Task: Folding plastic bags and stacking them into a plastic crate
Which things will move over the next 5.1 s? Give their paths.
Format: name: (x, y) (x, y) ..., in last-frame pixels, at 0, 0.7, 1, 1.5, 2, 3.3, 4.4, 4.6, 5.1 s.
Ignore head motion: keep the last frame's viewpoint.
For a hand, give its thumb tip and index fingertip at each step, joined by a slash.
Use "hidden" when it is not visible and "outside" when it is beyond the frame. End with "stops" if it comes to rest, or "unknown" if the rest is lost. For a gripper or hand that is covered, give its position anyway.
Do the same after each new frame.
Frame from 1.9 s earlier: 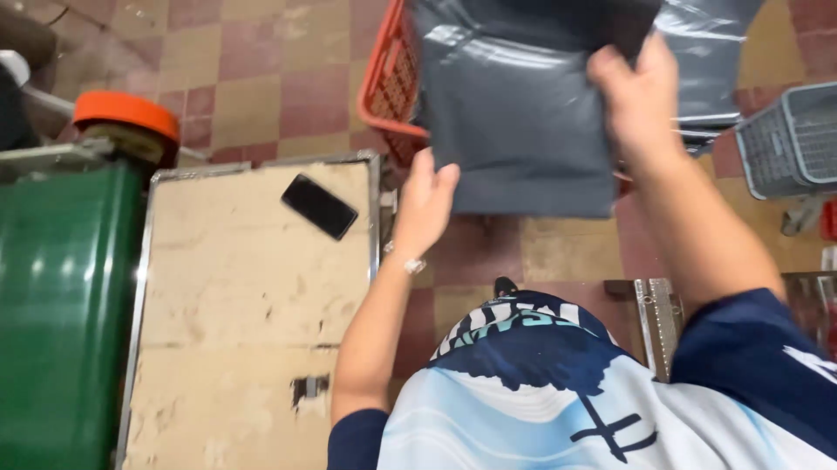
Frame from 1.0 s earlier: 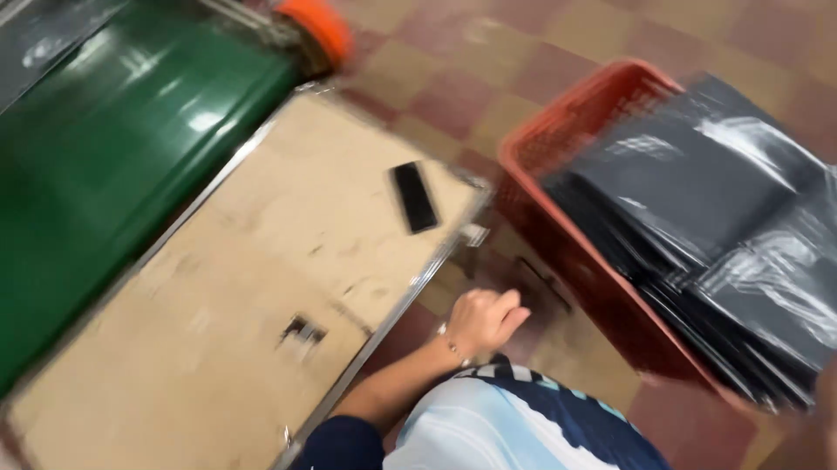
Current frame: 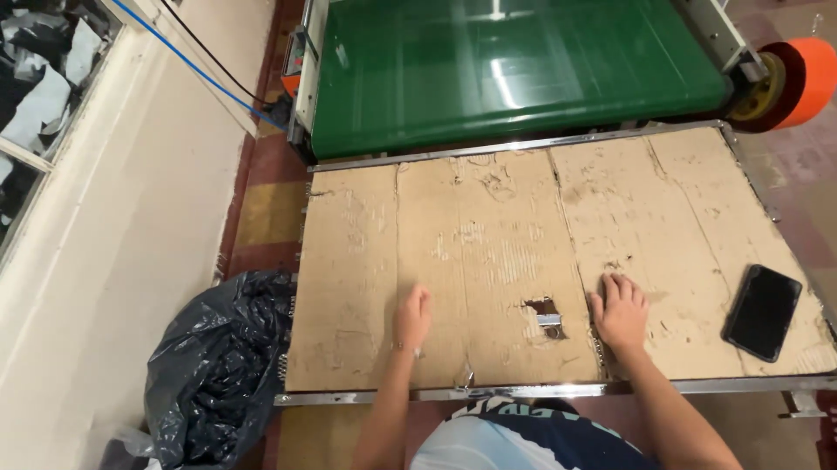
dark gray plastic bag: hidden hidden hidden hidden hidden (411, 155) (425, 231) (424, 230) (418, 224)
left hand: (427, 296)/(426, 298) (429, 282)/(428, 285) (430, 282)/(429, 285) (430, 283)/(429, 287) (440, 216)/(439, 216) (393, 247)/(386, 258) (362, 323)/(350, 336) (358, 327)/(351, 336) (440, 252)/(419, 228)
right hand: (591, 291)/(603, 272) (591, 291)/(601, 274) (591, 290)/(602, 274) (592, 291)/(602, 275) (598, 210)/(595, 206) (549, 293)/(545, 293) (498, 239)/(503, 238) (505, 241)/(506, 238) (477, 187)/(495, 170)

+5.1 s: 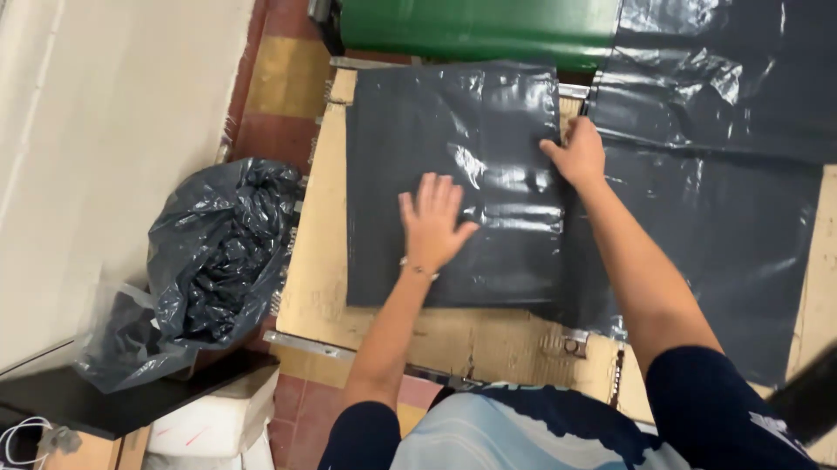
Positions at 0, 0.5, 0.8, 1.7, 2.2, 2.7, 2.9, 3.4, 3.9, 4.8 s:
dark gray plastic bag: (455, 185) (458, 178) (465, 232) (464, 243) (463, 272) (490, 271) (449, 273) (421, 266) stops
dark gray plastic bag: (717, 183) (717, 183) (717, 183) (717, 183) (717, 183) (717, 183) (717, 183) (642, 230) (641, 224) (670, 295)
left hand: (472, 226)/(454, 190) (478, 197)/(476, 176) (346, 159)/(398, 167) (443, 262)/(424, 220) (429, 352)/(419, 347) (422, 255)/(413, 244) (396, 255)/(387, 244) (601, 349)/(606, 306) (624, 356)/(622, 304) (624, 366)/(633, 350)
right hand: (541, 144)/(570, 127) (522, 96)/(532, 83) (537, 213)/(539, 207) (490, 234)/(507, 195) (439, 363)/(432, 335) (532, 317)/(522, 314) (590, 330)/(583, 321) (740, 315)/(806, 335) (770, 313)/(785, 319) outside

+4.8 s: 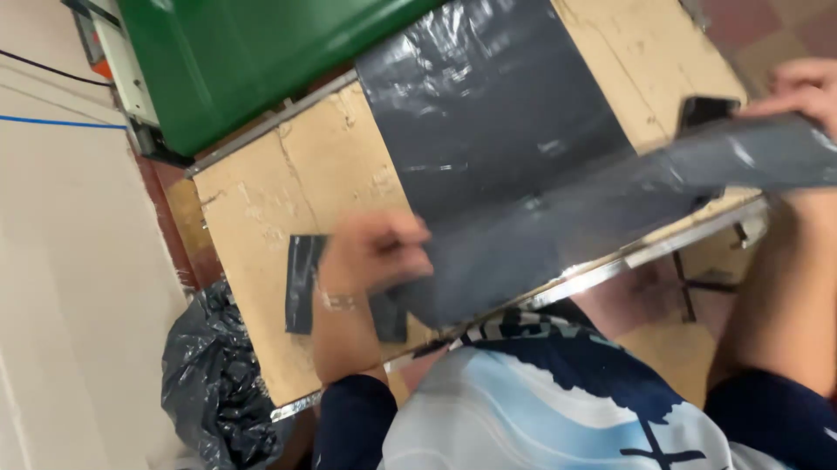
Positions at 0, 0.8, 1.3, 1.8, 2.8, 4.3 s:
dark gray plastic bag: (523, 163) (480, 112) (481, 102) (514, 153) (532, 159) (347, 270)
left hand: (419, 245)/(414, 230) (389, 125)/(377, 133) (510, 138)/(498, 117) (438, 160)/(437, 138) (515, 253)/(505, 254) (293, 291)/(279, 298)
right hand: (721, 78)/(732, 79) outside/(544, 3) (510, 10)/outside (583, 84)/(581, 75) (510, 257)/(498, 217) (390, 286)/(390, 282)

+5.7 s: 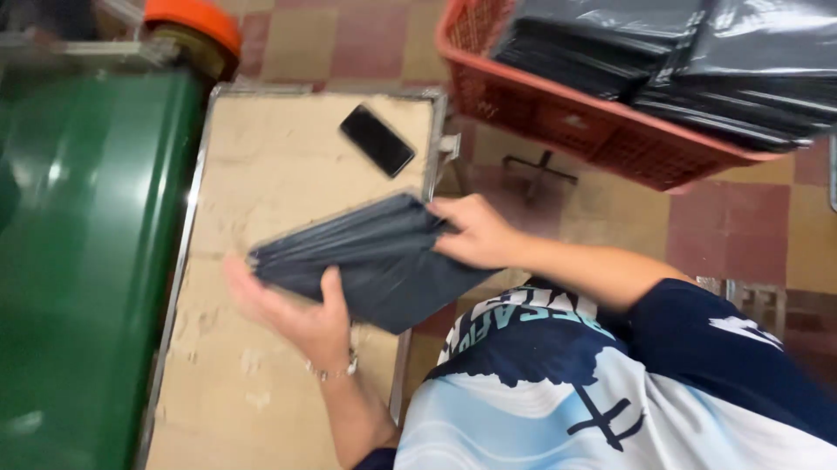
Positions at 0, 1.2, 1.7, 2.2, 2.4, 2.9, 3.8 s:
dark gray plastic bag: (373, 261) outside (814, 11) (718, 47) hidden hidden hidden
left hand: (332, 267)/(249, 261) (820, 122)/outside (778, 111)/(820, 46) (526, 216)/(525, 209) (459, 296)/(461, 293) (375, 428)/(381, 424) (294, 453)/(296, 455)
right hand: (430, 240)/(411, 214) outside outside unknown

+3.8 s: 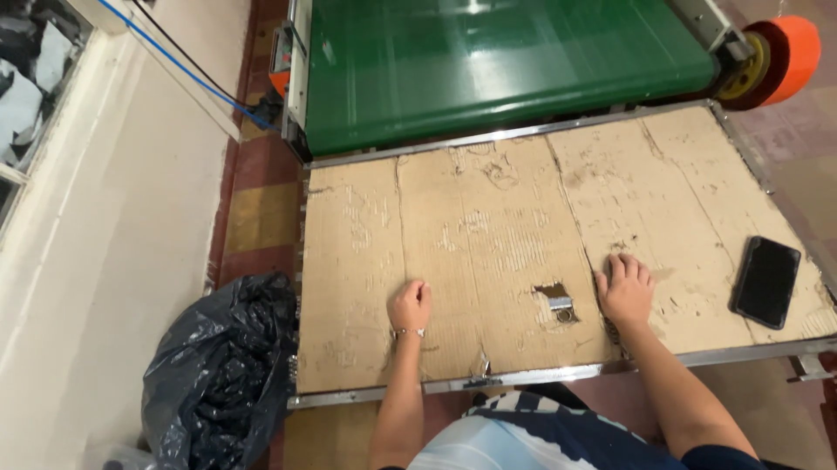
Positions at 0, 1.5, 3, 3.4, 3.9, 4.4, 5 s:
dark gray plastic bag: hidden hidden (429, 225) (438, 224) (434, 210) stops
left hand: (427, 284)/(425, 286) (440, 187)/(441, 188) (385, 382)/(383, 377) (372, 208)/(370, 235) (380, 312)/(368, 326) (411, 272)/(395, 262) (467, 234)/(451, 216)
right hand: (595, 271)/(612, 254) (595, 174)/(593, 173) (492, 290)/(495, 273) (552, 281)/(552, 270) (500, 207)/(504, 203) (493, 192)/(496, 186) (455, 155)/(478, 140)

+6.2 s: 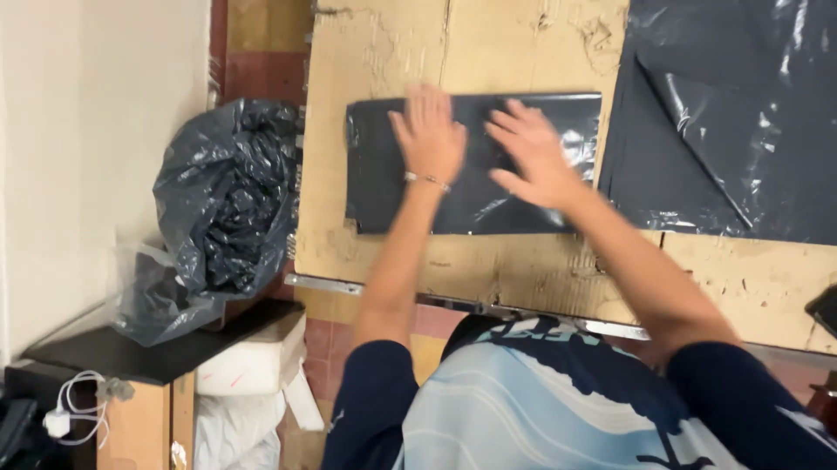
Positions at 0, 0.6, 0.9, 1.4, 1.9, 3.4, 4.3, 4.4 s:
dark gray plastic bag: (473, 163) (479, 164) (481, 212) (477, 185) (429, 186) stops
dark gray plastic bag: (732, 117) (732, 117) (732, 117) (732, 117) (737, 124) (820, 161) (672, 113) (667, 110)
left hand: (453, 127)/(435, 94) (403, 238)/(402, 233) (456, 254)/(447, 257) (406, 176)/(397, 185) (697, 115)/(708, 74) (638, 260)/(661, 255) (588, 56)/(559, 70) (586, 63)/(561, 67)
right hand: (493, 177)/(491, 132) (461, 238)/(455, 195) (469, 290)/(464, 272) (556, 216)/(542, 225) outside outside (834, 36)/outside (811, 42)/outside

